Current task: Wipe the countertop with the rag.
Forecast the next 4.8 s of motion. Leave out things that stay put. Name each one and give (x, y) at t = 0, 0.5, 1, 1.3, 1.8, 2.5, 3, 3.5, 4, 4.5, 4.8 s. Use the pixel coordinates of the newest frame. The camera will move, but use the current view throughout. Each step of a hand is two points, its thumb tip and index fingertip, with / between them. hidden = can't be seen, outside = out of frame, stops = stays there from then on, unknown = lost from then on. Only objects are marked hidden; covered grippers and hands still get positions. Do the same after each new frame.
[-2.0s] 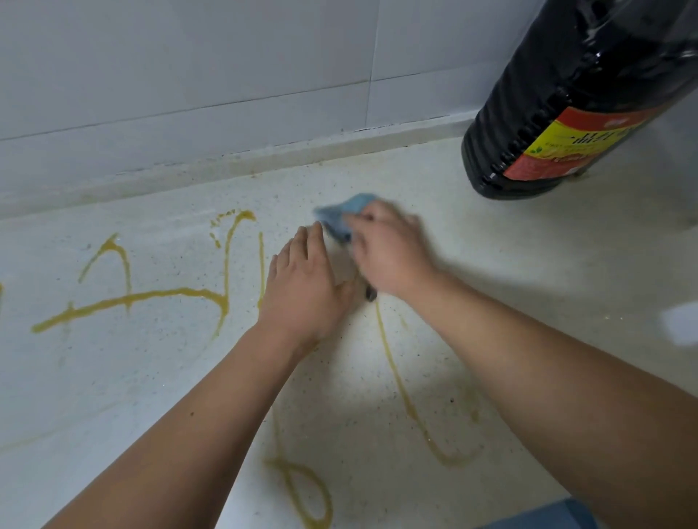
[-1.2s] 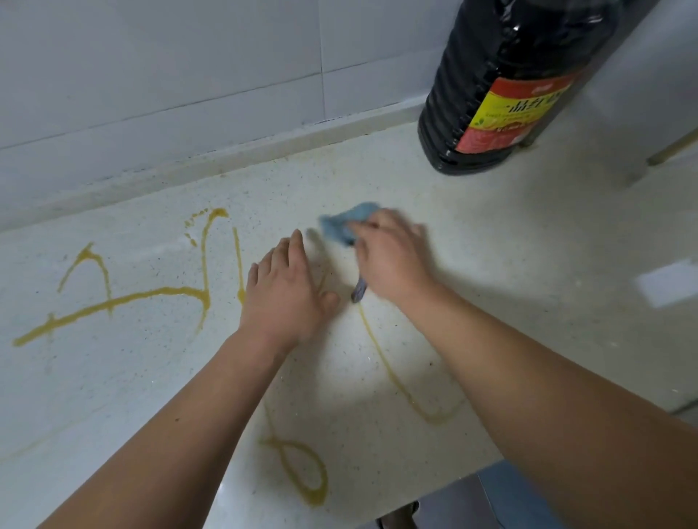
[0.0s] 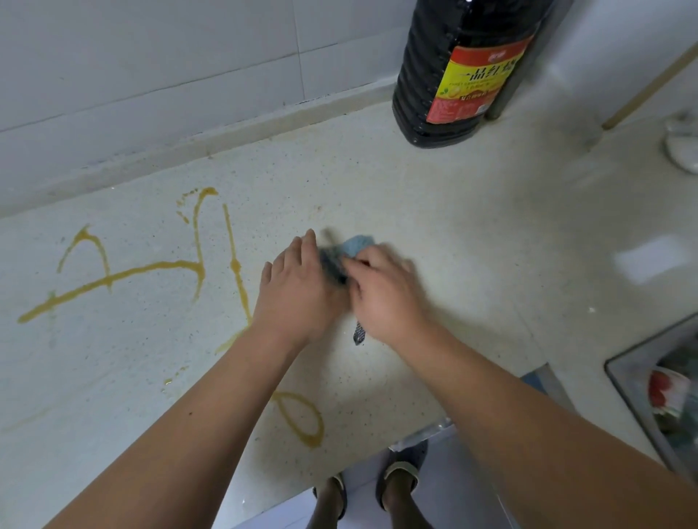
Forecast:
blue cleaning rag: (345, 255) (371, 285) (432, 293) (482, 295) (427, 347) (441, 280) (330, 247) (347, 169) (273, 140) (207, 187) (208, 176)
left hand: (339, 285)/(305, 230) (337, 313)/(326, 254) (364, 328)/(358, 270) (381, 336)/(378, 277) (396, 350)/(382, 299) (365, 321)/(343, 280) (307, 271)/(290, 236) (275, 231)/(258, 200) (233, 207)/(221, 183) (181, 224)/(163, 197) (167, 244)/(135, 211)
right hand: (353, 284)/(342, 263) (390, 310)/(375, 290) (438, 324)/(434, 296) (481, 327)/(478, 299) (440, 382)/(426, 358) (442, 305)/(442, 280) (346, 275)/(335, 249) (353, 197)/(351, 176) (289, 161)/(285, 147) (226, 205)/(215, 184) (223, 196)/(215, 176)

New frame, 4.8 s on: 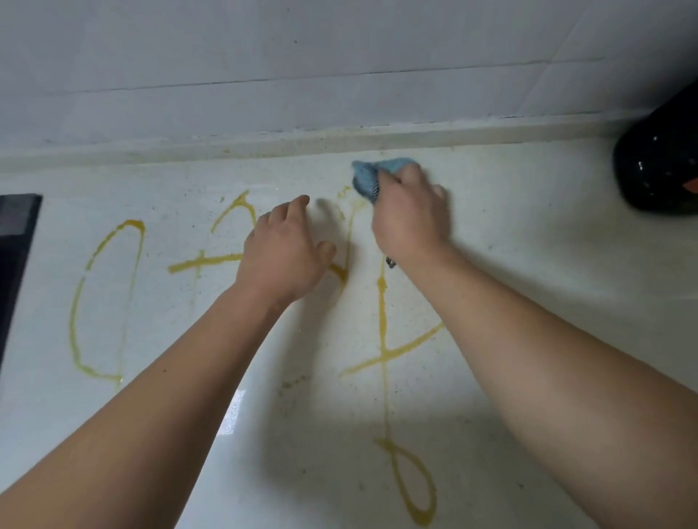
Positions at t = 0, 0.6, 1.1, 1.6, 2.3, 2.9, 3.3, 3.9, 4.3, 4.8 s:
blue cleaning rag: (377, 176) (376, 173) (445, 185) (395, 214) (396, 270) (464, 286) (394, 310) (492, 315) (407, 334) (412, 343)
left hand: (324, 243)/(301, 196) (316, 260)/(304, 211) (350, 266)/(335, 213) (353, 268)/(340, 216) (369, 300)/(355, 247) (352, 335)/(350, 271) (367, 378)/(343, 302) (370, 490)/(319, 380) (379, 481)/(311, 372) (370, 463)/(319, 368)
right hand: (387, 202)/(382, 176) (382, 194)/(375, 171) (455, 197)/(451, 180) (404, 242)/(399, 221) (401, 301)/(395, 275) (460, 312)/(459, 286) (401, 345)/(399, 315) (492, 342)/(495, 321) (408, 366)/(408, 334) (422, 376)/(423, 347)

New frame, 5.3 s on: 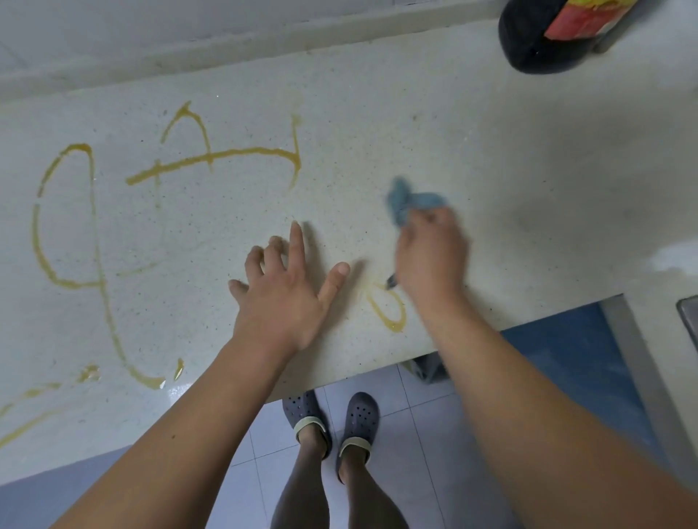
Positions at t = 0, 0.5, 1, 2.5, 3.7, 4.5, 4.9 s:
blue cleaning rag: (411, 203) (347, 255) (445, 252) (273, 169) (226, 74) (176, 92) (233, 90)
left hand: (344, 264)/(293, 223) (326, 286)/(279, 252) (326, 294)/(289, 261) (231, 192)/(216, 190) (160, 138)/(140, 119) (79, 154)/(64, 128) (75, 160)/(64, 130)
right hand: (411, 230)/(410, 216) (368, 277)/(355, 255) (440, 277)/(446, 253) (293, 191)/(287, 168) (234, 107)/(235, 90) (189, 114)/(187, 89) (237, 123)/(248, 109)

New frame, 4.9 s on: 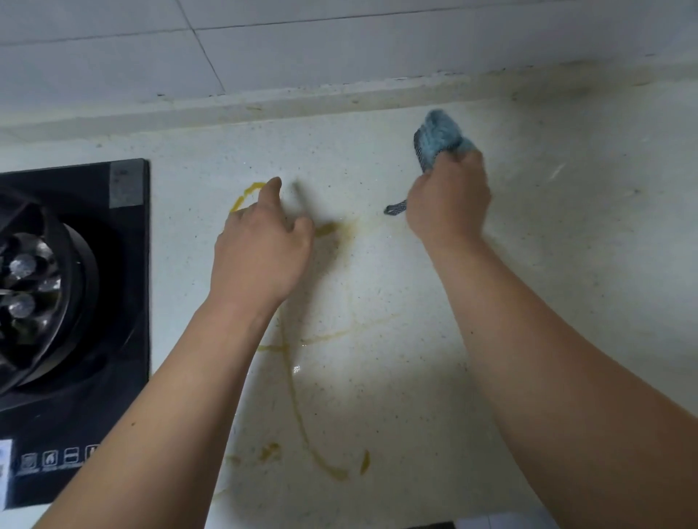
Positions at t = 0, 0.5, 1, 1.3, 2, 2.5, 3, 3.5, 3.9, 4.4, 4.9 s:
blue cleaning rag: (441, 142) (329, 210) (441, 190) (394, 245) (428, 281) (390, 341) (497, 343) (446, 380) (390, 409) (452, 389) (288, 372)
left hand: (290, 219)/(271, 178) (296, 234)/(264, 181) (314, 269)/(295, 212) (364, 311)/(309, 226) (399, 406)/(340, 287) (392, 417)/(350, 295) (386, 418)/(345, 300) (396, 439)/(332, 322) (388, 465)/(303, 347) (349, 450)/(286, 354) (241, 405)/(189, 331)
right hand: (439, 179)/(446, 162) (340, 261)/(338, 232) (447, 219)/(449, 195) (413, 277)/(406, 241) (444, 316)/(435, 278) (403, 392)/(393, 354) (505, 386)/(507, 346) (451, 434)/(452, 408) (411, 462)/(399, 417) (440, 435)/(447, 403) (300, 430)/(299, 376)

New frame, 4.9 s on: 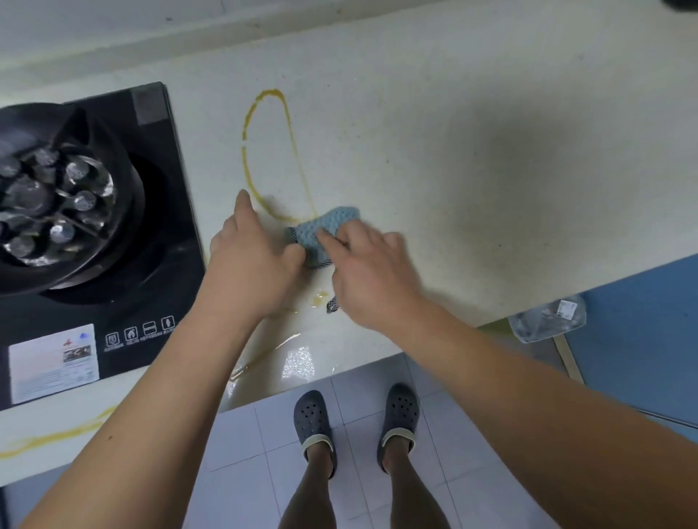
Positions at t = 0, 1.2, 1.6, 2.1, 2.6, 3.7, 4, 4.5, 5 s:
blue cleaning rag: (323, 233) (290, 42) (224, 103) (313, 102) (244, 204) (316, 277) (295, 310) (320, 268) (223, 349)
left hand: (293, 244)/(238, 192) (248, 159)/(199, 110) (231, 168)/(180, 121) (215, 208)/(162, 144) (214, 234)/(162, 171) (236, 305)/(215, 233) (246, 316)/(219, 245) (184, 349)/(181, 285) (146, 381)/(145, 319)
right hand: (342, 276)/(332, 242) (304, 81)/(301, 65) (253, 143)/(237, 115) (319, 148)/(320, 125) (266, 251)/(256, 223) (345, 311)/(328, 276) (319, 350)/(304, 310) (337, 306)/(335, 277) (231, 400)/(235, 364)

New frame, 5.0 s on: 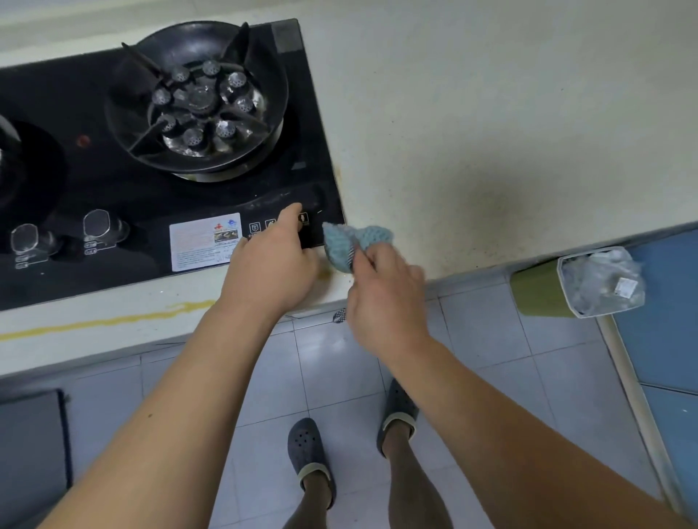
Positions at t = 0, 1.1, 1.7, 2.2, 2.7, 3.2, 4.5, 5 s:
blue cleaning rag: (353, 244) (308, 230) (263, 291) (283, 274) (228, 288) (148, 308) outside outside
left hand: (303, 251)/(298, 204) (186, 292)/(193, 247) (191, 292)/(193, 255) (138, 326)/(140, 291) (142, 339)/(99, 310) (91, 346)/(64, 318) outside outside
right hand: (361, 287)/(359, 261) (324, 277)/(315, 237) (275, 297)/(281, 277) (291, 284)/(298, 267) (233, 302)/(239, 282) (160, 316)/(159, 299) outside outside/(10, 324)

